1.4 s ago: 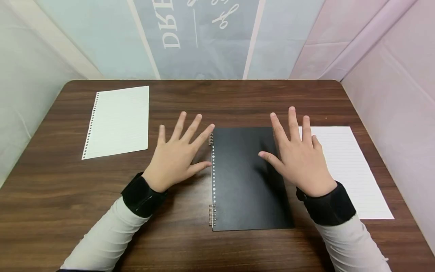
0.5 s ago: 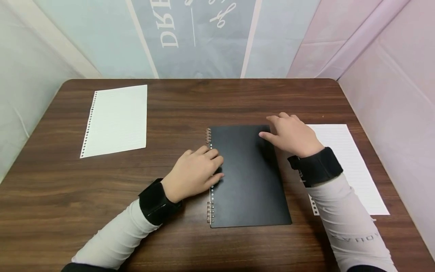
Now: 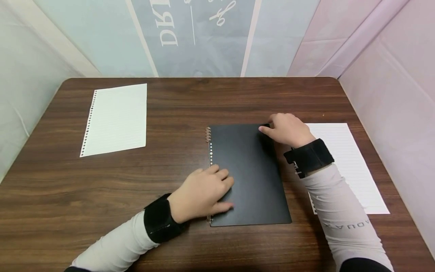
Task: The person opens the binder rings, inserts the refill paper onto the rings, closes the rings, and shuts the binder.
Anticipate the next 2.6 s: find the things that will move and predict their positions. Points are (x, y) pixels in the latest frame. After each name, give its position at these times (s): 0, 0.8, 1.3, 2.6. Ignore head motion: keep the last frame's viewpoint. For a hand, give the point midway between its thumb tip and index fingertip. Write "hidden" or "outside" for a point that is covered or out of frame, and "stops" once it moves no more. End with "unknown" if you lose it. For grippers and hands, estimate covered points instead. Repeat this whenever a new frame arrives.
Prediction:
left hand: (234, 198) (237, 221) (236, 219) (227, 222)
right hand: (267, 126) (268, 124) (269, 123) (278, 137)

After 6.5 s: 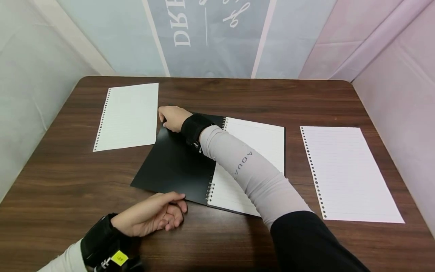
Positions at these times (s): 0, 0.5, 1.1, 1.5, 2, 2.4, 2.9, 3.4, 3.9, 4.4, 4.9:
black ring binder notebook: (213, 165) (216, 165) (220, 164) stops
left hand: (186, 205) (193, 207) (201, 185) (207, 130) (234, 100) (235, 108) (231, 112) (229, 115) (229, 118) stops
right hand: (164, 124) (166, 125) (168, 122) (199, 95) (233, 84) (240, 101) (238, 110) (234, 116) stops

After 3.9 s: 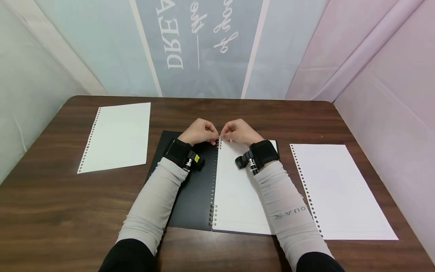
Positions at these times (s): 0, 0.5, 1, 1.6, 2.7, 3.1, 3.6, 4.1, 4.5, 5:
left hand: (221, 136) (221, 136) (220, 136) (218, 139) (217, 148) (218, 145) stops
right hand: (225, 136) (225, 137) (225, 136) (227, 139) (226, 147) (228, 141) stops

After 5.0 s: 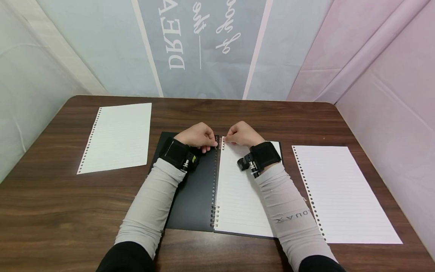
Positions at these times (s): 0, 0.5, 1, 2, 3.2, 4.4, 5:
left hand: (217, 145) (216, 146) (219, 143) (203, 149) (201, 194) (212, 210) (212, 210)
right hand: (230, 141) (230, 140) (234, 138) (243, 153) (242, 190) (226, 210) (225, 209)

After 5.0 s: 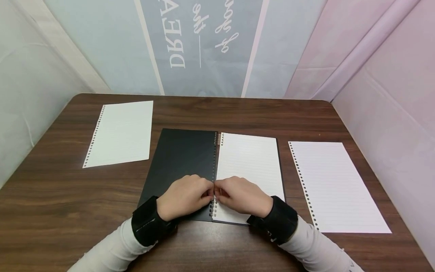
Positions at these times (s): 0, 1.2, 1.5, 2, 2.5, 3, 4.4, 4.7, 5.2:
left hand: (211, 201) (206, 219) (207, 219) (209, 219) (208, 219) (209, 218) (211, 210) (210, 209) (207, 208)
right hand: (223, 200) (222, 219) (221, 219) (223, 219) (223, 219) (222, 215) (221, 201) stops

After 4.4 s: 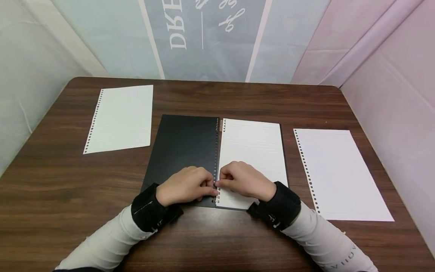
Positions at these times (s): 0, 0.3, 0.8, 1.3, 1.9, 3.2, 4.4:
left hand: (214, 197) (213, 196) (210, 196) (211, 195) (214, 184) (246, 175) (266, 176)
right hand: (224, 189) (225, 188) (227, 188) (228, 187) (229, 177) (255, 146) (325, 148)

